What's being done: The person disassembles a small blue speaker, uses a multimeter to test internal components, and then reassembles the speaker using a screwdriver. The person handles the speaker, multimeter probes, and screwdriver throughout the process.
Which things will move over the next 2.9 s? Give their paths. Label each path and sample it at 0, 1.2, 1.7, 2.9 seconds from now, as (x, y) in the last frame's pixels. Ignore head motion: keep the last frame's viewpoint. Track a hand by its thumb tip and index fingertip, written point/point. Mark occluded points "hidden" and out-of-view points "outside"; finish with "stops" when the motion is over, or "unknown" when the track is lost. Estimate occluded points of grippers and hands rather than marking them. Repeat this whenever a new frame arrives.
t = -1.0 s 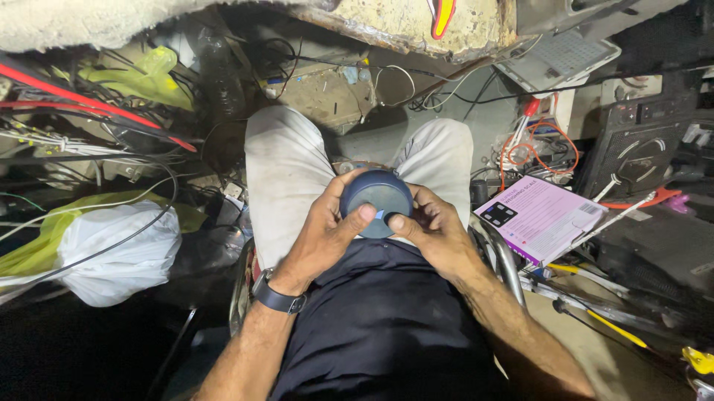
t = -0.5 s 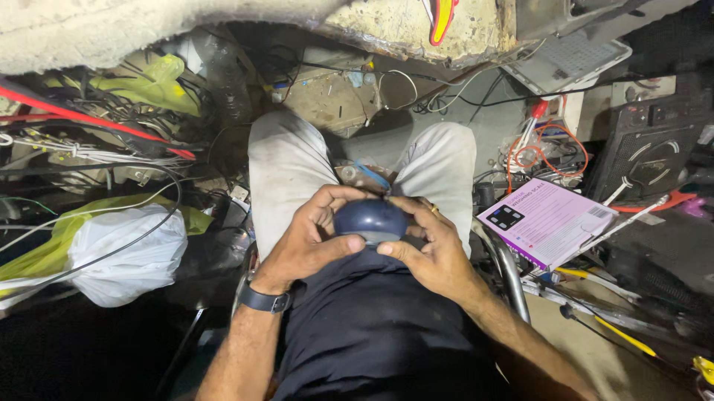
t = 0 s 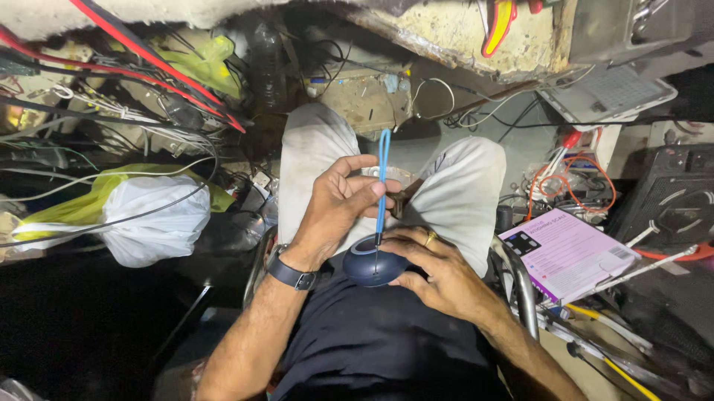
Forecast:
small round blue speaker with strap: (374, 263) (389, 216) (382, 215) (336, 211)
left hand: (382, 187)/(383, 165) (264, 265)/(274, 266) (247, 363)/(271, 323) (232, 278)/(249, 212)
right hand: (393, 284)/(383, 245) (393, 233)/(408, 192) (392, 227)/(407, 202) (363, 205)/(349, 174)

